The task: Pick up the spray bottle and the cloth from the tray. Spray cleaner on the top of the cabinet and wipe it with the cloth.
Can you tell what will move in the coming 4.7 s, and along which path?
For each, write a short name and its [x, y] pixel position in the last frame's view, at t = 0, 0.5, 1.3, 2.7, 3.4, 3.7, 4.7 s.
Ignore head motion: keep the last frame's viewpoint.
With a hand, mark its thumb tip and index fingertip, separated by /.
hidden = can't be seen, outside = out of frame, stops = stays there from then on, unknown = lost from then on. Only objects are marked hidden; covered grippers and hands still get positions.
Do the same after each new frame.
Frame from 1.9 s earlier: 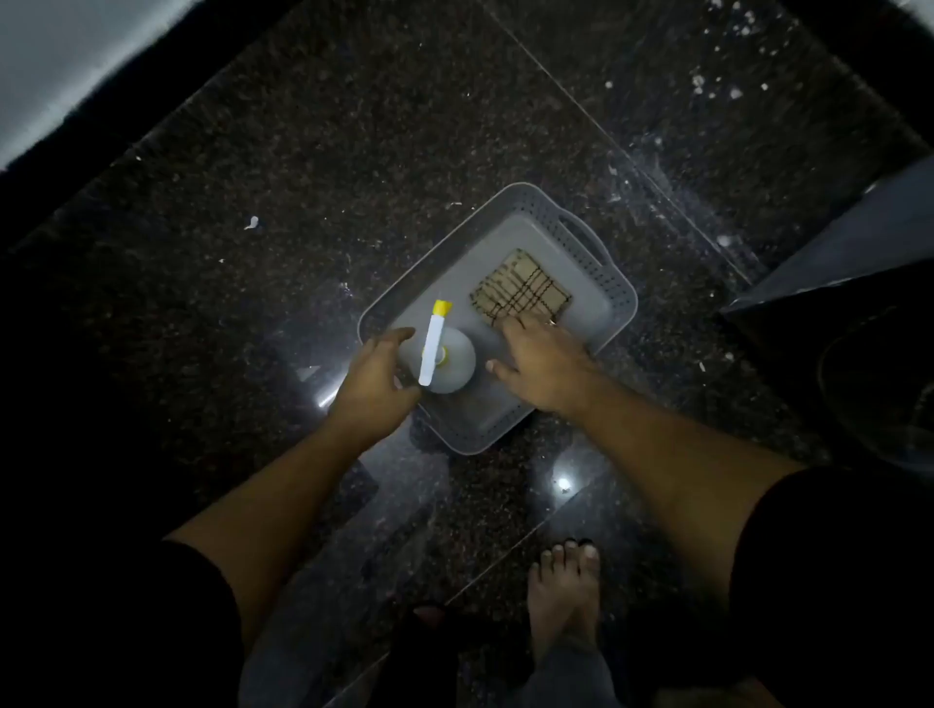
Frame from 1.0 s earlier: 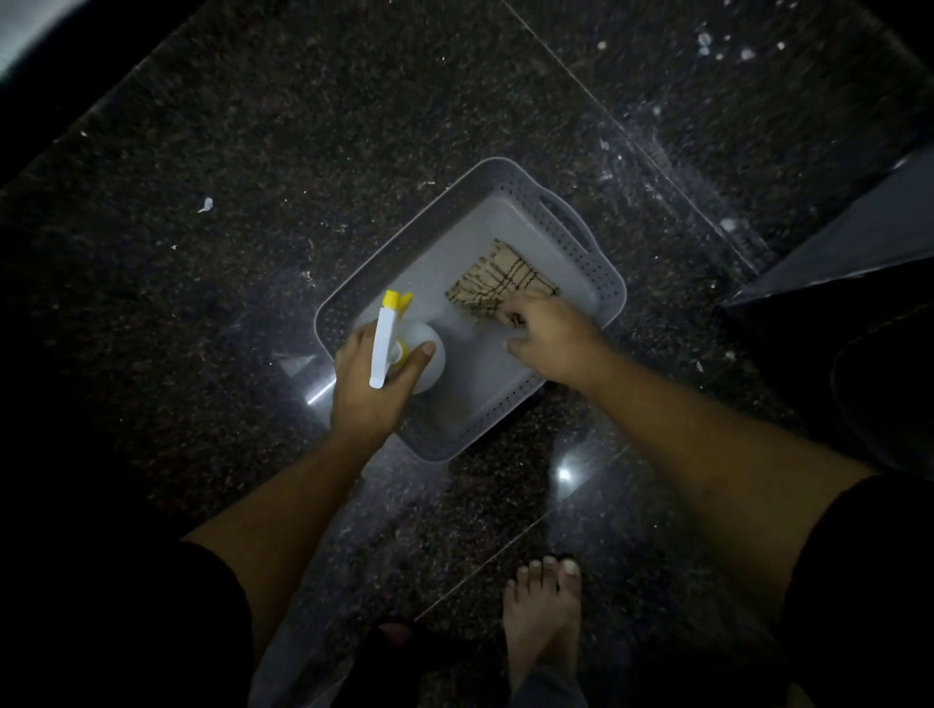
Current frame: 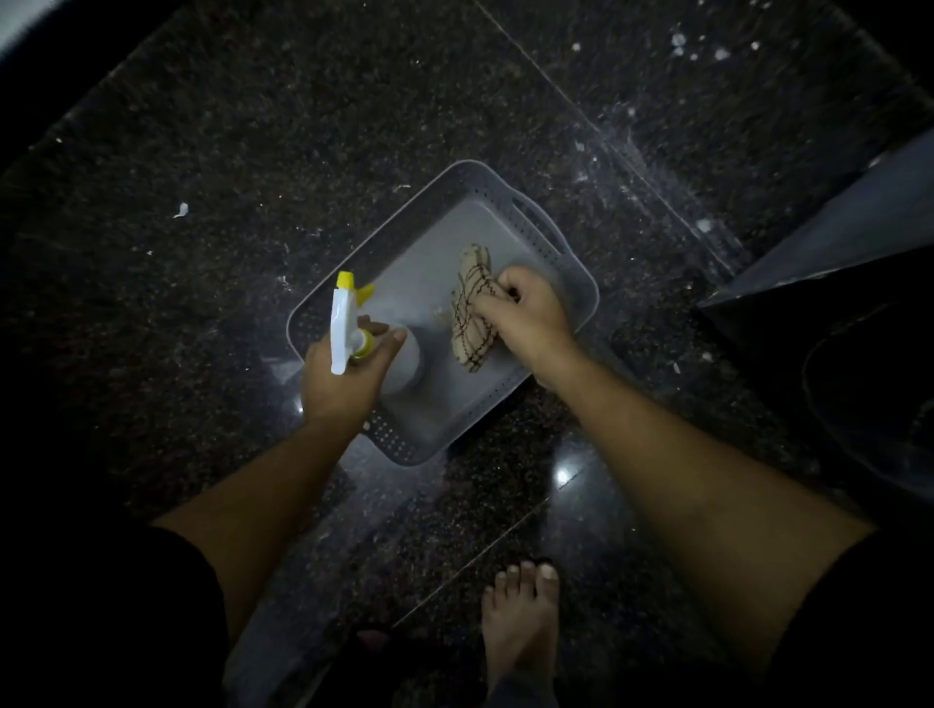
white spray bottle with yellow nozzle: [366, 347] [461, 345] hidden outside outside hidden hidden
beige checked cloth: [476, 308] [692, 325] hidden hidden hidden hidden outside
left hand: [400, 336]/[386, 328] [518, 323]/[501, 348] unknown
right hand: [480, 305]/[497, 308] [693, 289]/[643, 273] unknown

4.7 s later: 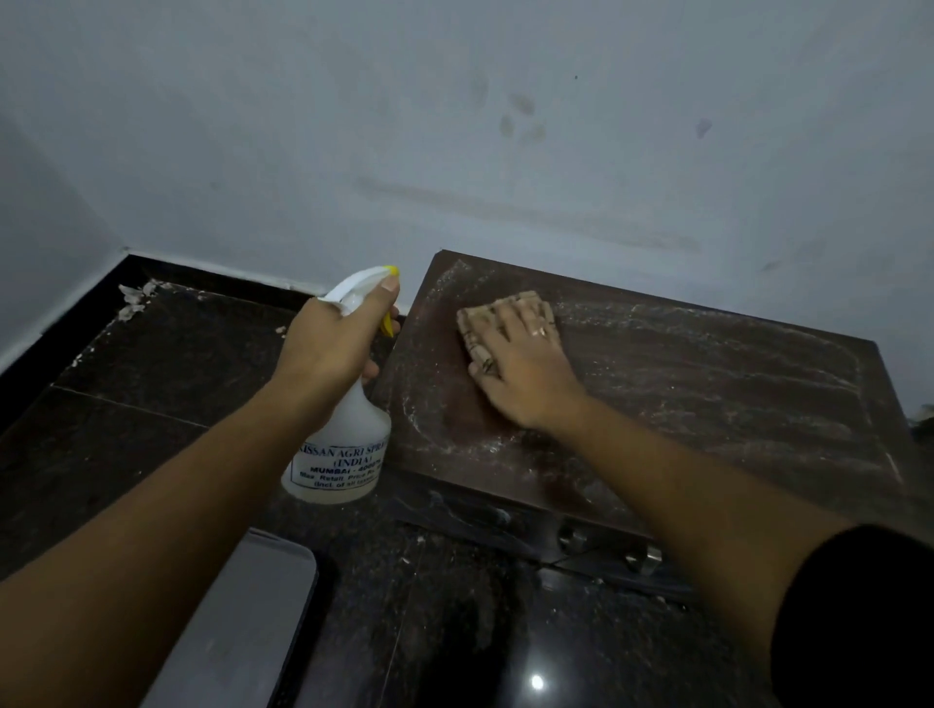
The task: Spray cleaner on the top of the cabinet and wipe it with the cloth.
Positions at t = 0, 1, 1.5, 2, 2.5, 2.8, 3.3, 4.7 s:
white spray bottle with yellow nozzle: [346, 403] [321, 384] [316, 374] [300, 371] [289, 402] [281, 415] [278, 470] [257, 538]
beige checked cloth: [506, 331] [449, 312] [504, 286] [519, 290] [505, 297] [488, 318] [531, 323] [441, 349]
left hand: [391, 273]/[399, 297] [360, 259]/[373, 285] [352, 254]/[364, 273] [344, 252]/[354, 268] [337, 280]/[348, 306] [334, 293]/[346, 323] [340, 350]/[352, 361] [294, 405]/[308, 409]
right hand: [473, 366]/[478, 313] [415, 347]/[422, 295] [452, 290]/[486, 260] [463, 294]/[502, 262] [440, 301]/[484, 269] [441, 332]/[468, 290] [473, 337]/[505, 295] [386, 377]/[412, 326]

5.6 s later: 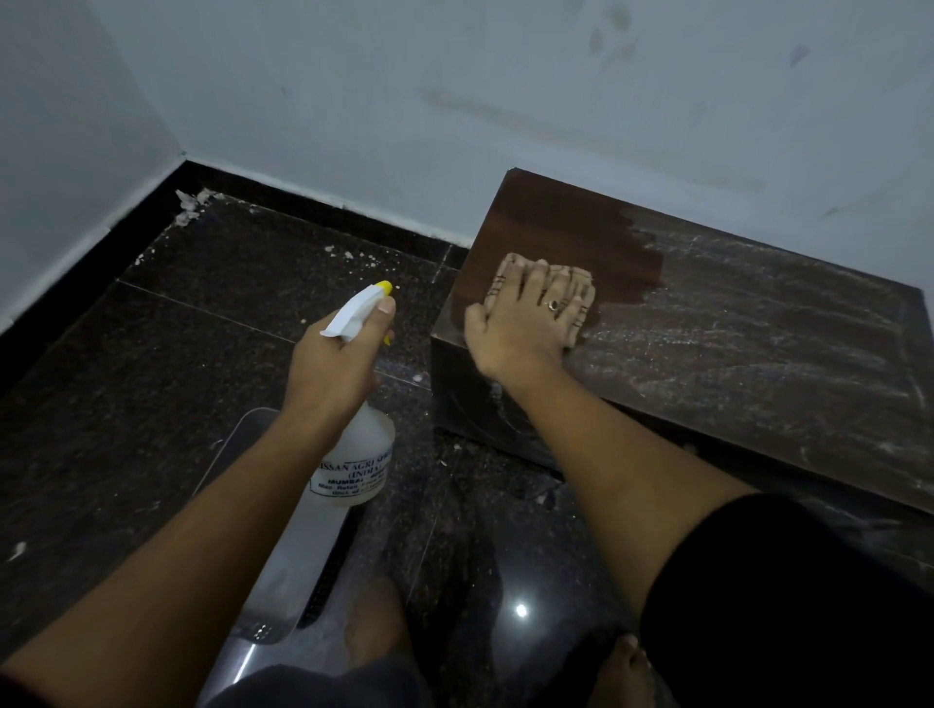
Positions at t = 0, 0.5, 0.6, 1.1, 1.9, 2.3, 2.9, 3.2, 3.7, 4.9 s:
white spray bottle with yellow nozzle: [356, 413] [348, 428] [346, 431] [341, 434] [387, 442] [425, 445] [543, 435] [513, 424] [496, 388] [532, 337]
beige checked cloth: [540, 299] [531, 313] [491, 309] [478, 318] [653, 351] [579, 342] [680, 369] [664, 359] [679, 347] [679, 300]
left hand: [387, 299]/[395, 310] [383, 309]/[392, 327] [378, 311]/[386, 331] [378, 314]/[385, 333] [428, 329]/[432, 321] [477, 329]/[482, 319] [598, 312]/[594, 304] [566, 312]/[559, 302] [547, 278]/[552, 271] [605, 236]/[605, 245]
right hand: [482, 306]/[525, 267] [463, 326]/[507, 282] [432, 328]/[474, 280] [428, 348]/[458, 292] [592, 354]/[633, 314] [539, 362]/[566, 311] [639, 389]/[661, 336] [607, 370]/[644, 322] [609, 345]/[650, 306] [646, 310]/[664, 270]

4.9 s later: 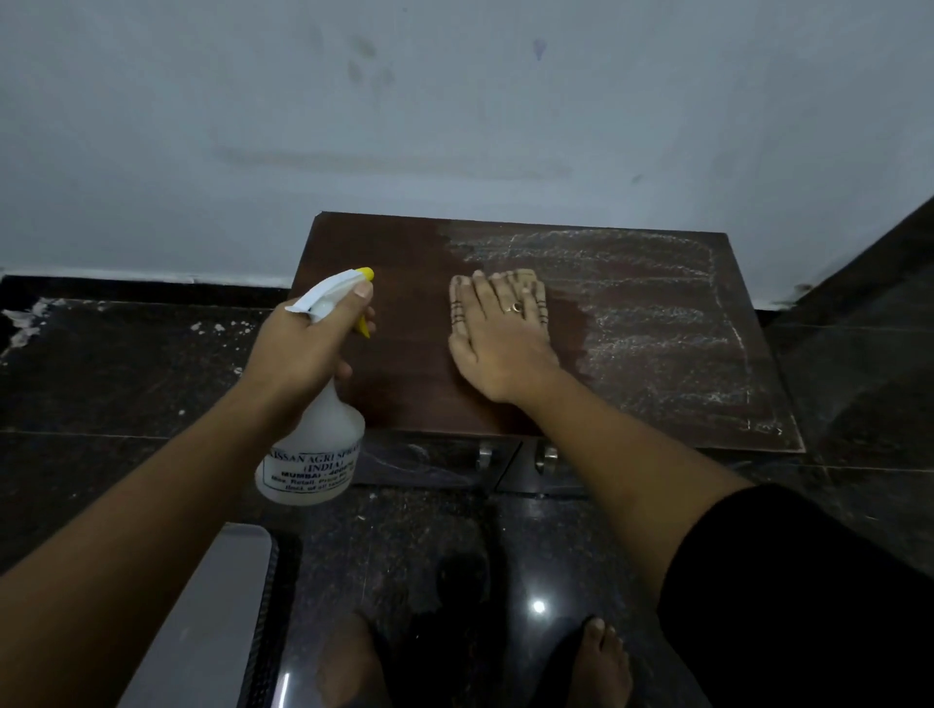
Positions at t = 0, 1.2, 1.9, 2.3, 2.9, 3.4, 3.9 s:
white spray bottle with yellow nozzle: [320, 404] [351, 301] [317, 294] [302, 288] [304, 293] [308, 301] [283, 315]
beige checked cloth: [499, 307] [512, 286] [505, 247] [449, 238] [459, 239] [468, 241] [481, 249]
left hand: [364, 282]/[376, 287] [419, 193]/[416, 244] [374, 176]/[380, 214] [353, 168]/[363, 203] [347, 174]/[361, 216] [346, 181]/[363, 225] [317, 192]/[335, 237]
right hand: [467, 327]/[481, 280] [464, 310]/[482, 262] [465, 262]/[480, 222] [402, 264]/[421, 221] [420, 259]/[436, 216] [435, 262]/[452, 219] [438, 272]/[457, 226]

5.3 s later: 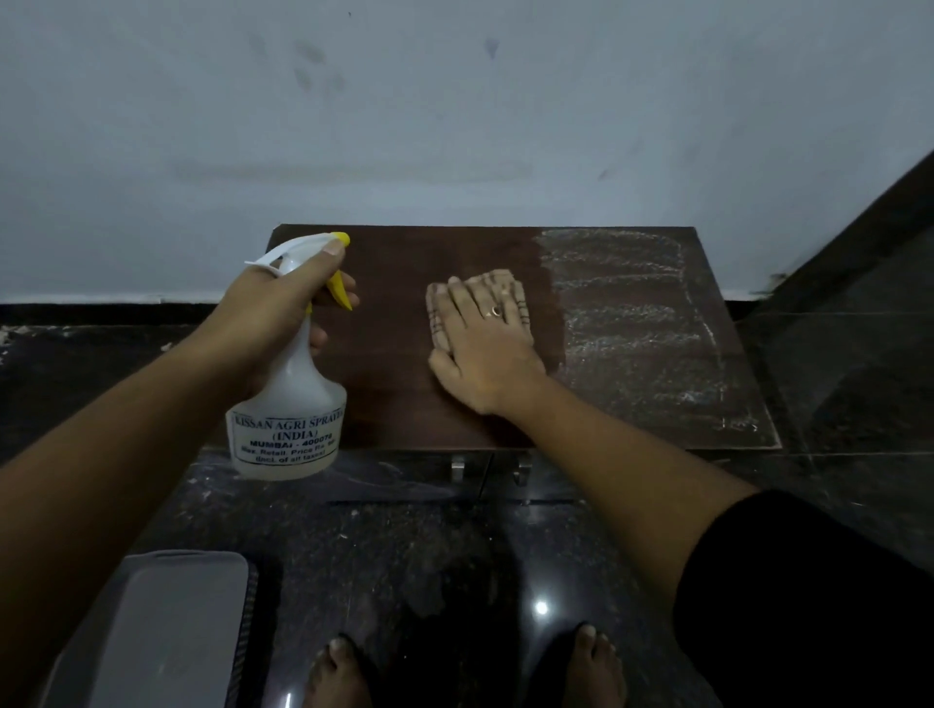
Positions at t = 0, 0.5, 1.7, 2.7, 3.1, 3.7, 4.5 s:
white spray bottle with yellow nozzle: [293, 371] [337, 318] [413, 303] [437, 305] [419, 315] [428, 334] [424, 349]
beige checked cloth: [479, 309] [505, 256] [645, 244] [696, 263] [569, 272] [689, 276] [564, 299]
left hand: [335, 237]/[347, 248] [389, 192]/[401, 221] [475, 184]/[477, 224] [502, 183]/[505, 224] [482, 190]/[487, 233] [491, 207]/[494, 250] [482, 221]/[487, 268]
right hand: [439, 349]/[450, 293] [470, 275]/[484, 230] [608, 257]/[623, 217] [643, 276]/[663, 234] [523, 301]/[542, 251] [644, 289]/[662, 245] [518, 332]/[539, 278]

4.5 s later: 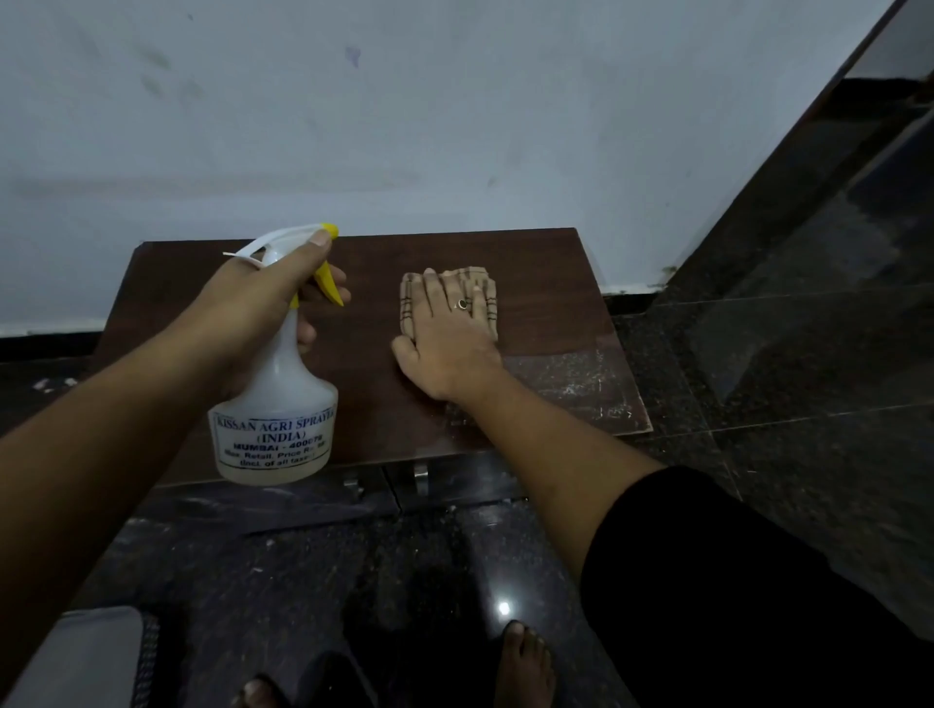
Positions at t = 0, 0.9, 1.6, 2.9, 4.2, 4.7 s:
white spray bottle with yellow nozzle: [279, 369] [315, 397] [289, 423] [290, 452] [283, 509] [275, 550]
beige checked cloth: [448, 305] [590, 321] [452, 349] [466, 371] [517, 397] [574, 345]
left hand: [326, 232]/[346, 280] [368, 262]/[387, 297] [343, 282]/[358, 293] [348, 302]/[362, 312] [344, 356]/[358, 357] [353, 399]/[361, 409]
right hand: [403, 342]/[424, 286] [548, 344]/[563, 291] [408, 390]/[426, 328] [417, 413]/[439, 347] [469, 438]/[488, 368] [533, 369]/[548, 313]

